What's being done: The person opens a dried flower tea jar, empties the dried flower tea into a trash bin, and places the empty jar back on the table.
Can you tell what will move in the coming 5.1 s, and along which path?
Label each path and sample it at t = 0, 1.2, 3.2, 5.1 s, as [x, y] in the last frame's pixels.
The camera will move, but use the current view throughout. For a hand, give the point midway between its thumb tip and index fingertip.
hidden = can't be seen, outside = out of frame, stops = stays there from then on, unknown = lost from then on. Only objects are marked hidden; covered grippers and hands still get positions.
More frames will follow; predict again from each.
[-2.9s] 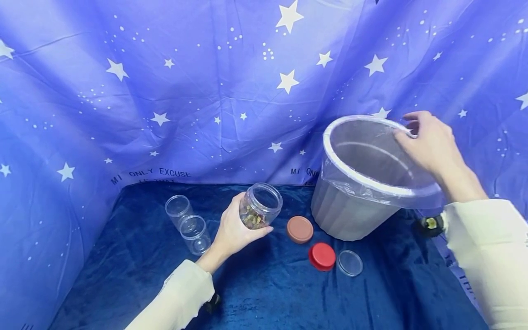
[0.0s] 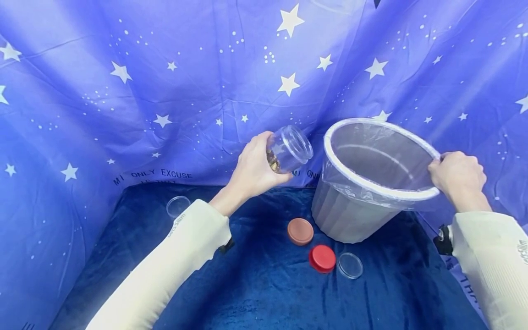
clear plastic tea jar: [288, 150] [340, 141] [349, 142] [335, 138]
left hand: [290, 154] [332, 133] [356, 122] [331, 137]

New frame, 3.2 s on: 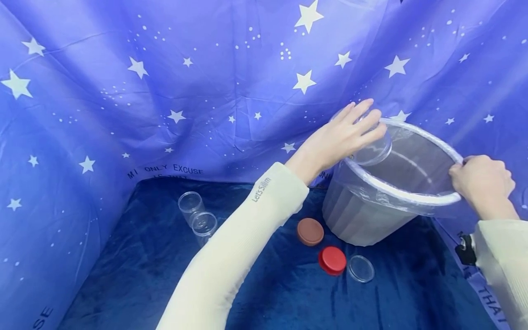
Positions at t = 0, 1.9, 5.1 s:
clear plastic tea jar: [368, 143] [352, 138] [360, 137]
left hand: [375, 123] [348, 137] [354, 127]

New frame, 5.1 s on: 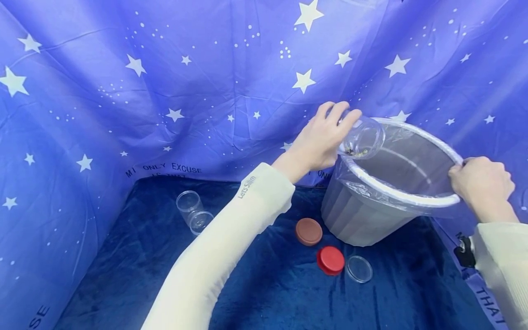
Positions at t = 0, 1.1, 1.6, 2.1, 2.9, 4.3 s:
clear plastic tea jar: [360, 138] [376, 138] [381, 145] [394, 150] [395, 140] [382, 148]
left hand: [354, 127] [386, 129] [398, 139] [410, 153] [412, 141] [389, 129]

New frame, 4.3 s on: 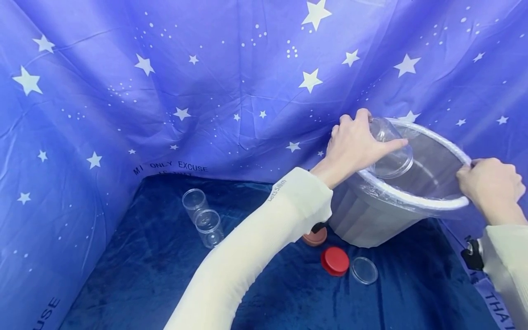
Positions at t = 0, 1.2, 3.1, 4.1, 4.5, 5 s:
clear plastic tea jar: [389, 148] [390, 150] [386, 155] [372, 156] [362, 143] [334, 129]
left hand: [397, 130] [386, 146] [377, 157] [368, 160] [357, 148] [333, 136]

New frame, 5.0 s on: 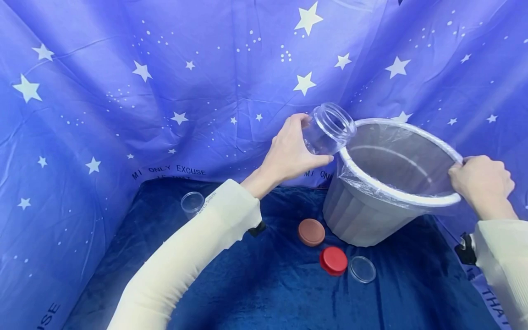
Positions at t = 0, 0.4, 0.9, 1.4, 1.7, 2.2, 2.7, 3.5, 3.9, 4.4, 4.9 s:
clear plastic tea jar: [328, 130] [305, 131] [285, 139] [264, 152] [258, 155] [251, 165] [252, 179] [254, 195] [253, 199] [249, 203] [249, 204]
left hand: [327, 137] [305, 136] [286, 143] [268, 155] [262, 159] [258, 168] [259, 182] [260, 198] [260, 202] [256, 207] [255, 208]

